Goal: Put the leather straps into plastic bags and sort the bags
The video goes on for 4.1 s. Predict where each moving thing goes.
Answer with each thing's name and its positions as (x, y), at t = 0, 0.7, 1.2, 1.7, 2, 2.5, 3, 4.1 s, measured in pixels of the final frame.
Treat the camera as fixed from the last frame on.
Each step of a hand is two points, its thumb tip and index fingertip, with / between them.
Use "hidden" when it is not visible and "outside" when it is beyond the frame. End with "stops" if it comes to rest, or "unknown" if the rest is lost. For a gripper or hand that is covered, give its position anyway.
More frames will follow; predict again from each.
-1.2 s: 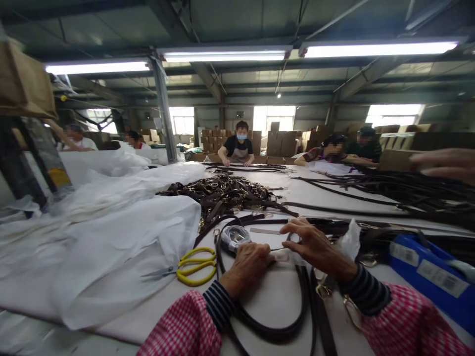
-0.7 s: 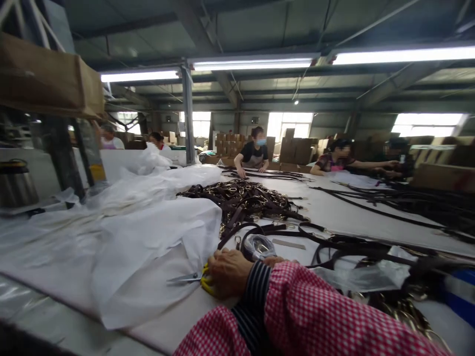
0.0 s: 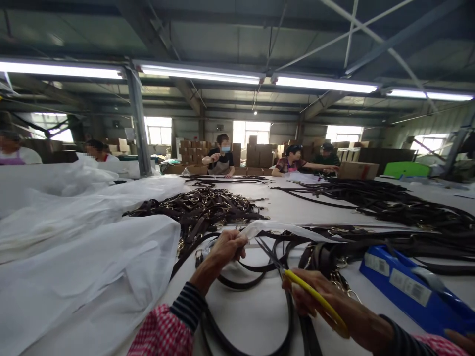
yellow-handled scissors: (297, 281) (282, 262) (282, 264) (278, 262) (276, 261) (276, 265) (284, 271) (279, 273)
dark leather strap with metal clasp: (249, 287) (244, 283) (241, 284) (239, 286) (240, 285) (238, 287) stops
long narrow plastic bag: (284, 229) (288, 220) (284, 221) (283, 221) (285, 222) (283, 222) (281, 221) (282, 226)
left hand: (249, 238)/(245, 247) (252, 229)/(255, 225) (247, 233)/(252, 225) (246, 232)/(250, 226) (247, 236)/(252, 229) (250, 242)/(253, 233) (251, 246)/(253, 229) (249, 254)/(252, 236)
right hand: (287, 285)/(289, 295) (276, 258)/(276, 278) (274, 266)/(274, 281) (274, 263)/(272, 278) (272, 260)/(270, 280) (271, 260)/(276, 284) (281, 269)/(279, 293) (275, 273)/(276, 294)

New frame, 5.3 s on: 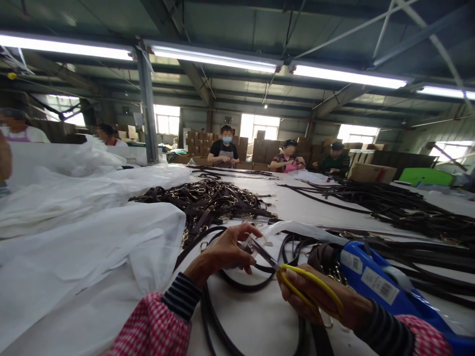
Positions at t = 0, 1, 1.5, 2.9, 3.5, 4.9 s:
yellow-handled scissors: (291, 275) (289, 253) (296, 242) hidden (286, 229) (275, 269)
long narrow plastic bag: (301, 228) (308, 231) hidden hidden (273, 219) (273, 219)
left hand: (256, 266)/(260, 238) (255, 266)/(258, 238) (254, 255)/(259, 226) (260, 264)/(269, 239) (245, 253)/(251, 231) (248, 259)/(250, 232)
right hand: (286, 267)/(287, 298) (282, 251)/(279, 269) (283, 237)/(278, 245) unknown

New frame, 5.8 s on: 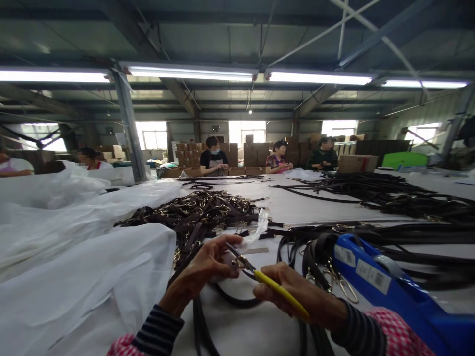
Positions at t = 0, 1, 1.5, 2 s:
yellow-handled scissors: (267, 281) outside stops
dark leather strap with metal clasp: (241, 302) outside stops
long narrow plastic bag: (259, 226) hidden hidden (135, 295)
small white coiled bundle: hidden (216, 265) (219, 259) (261, 220)
right hand: (253, 290)/(273, 298) (209, 294)/(217, 278) (224, 274)/(227, 268) (265, 230)/(267, 230)

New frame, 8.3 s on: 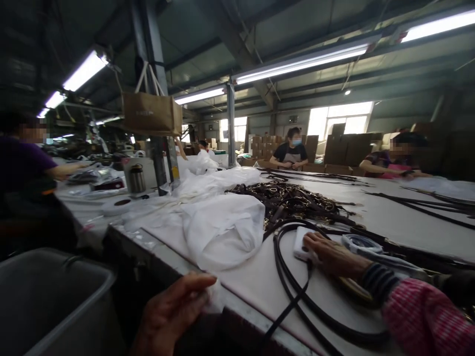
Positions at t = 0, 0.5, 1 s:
long narrow plastic bag: (214, 297) (233, 283) (255, 243)
left hand: (207, 291)/(210, 281) (222, 224)/(220, 202) (233, 272)/(224, 284)
right hand: (321, 256)/(306, 250) (226, 239)/(225, 247) (289, 198)/(295, 200)

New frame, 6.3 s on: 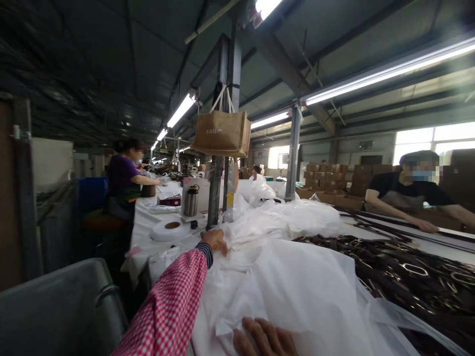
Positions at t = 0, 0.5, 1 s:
bunch of white plastic bags: (275, 222) (275, 217) (290, 216)
left hand: (228, 244)/(223, 241) (243, 212)/(237, 206) (249, 199)/(242, 183)

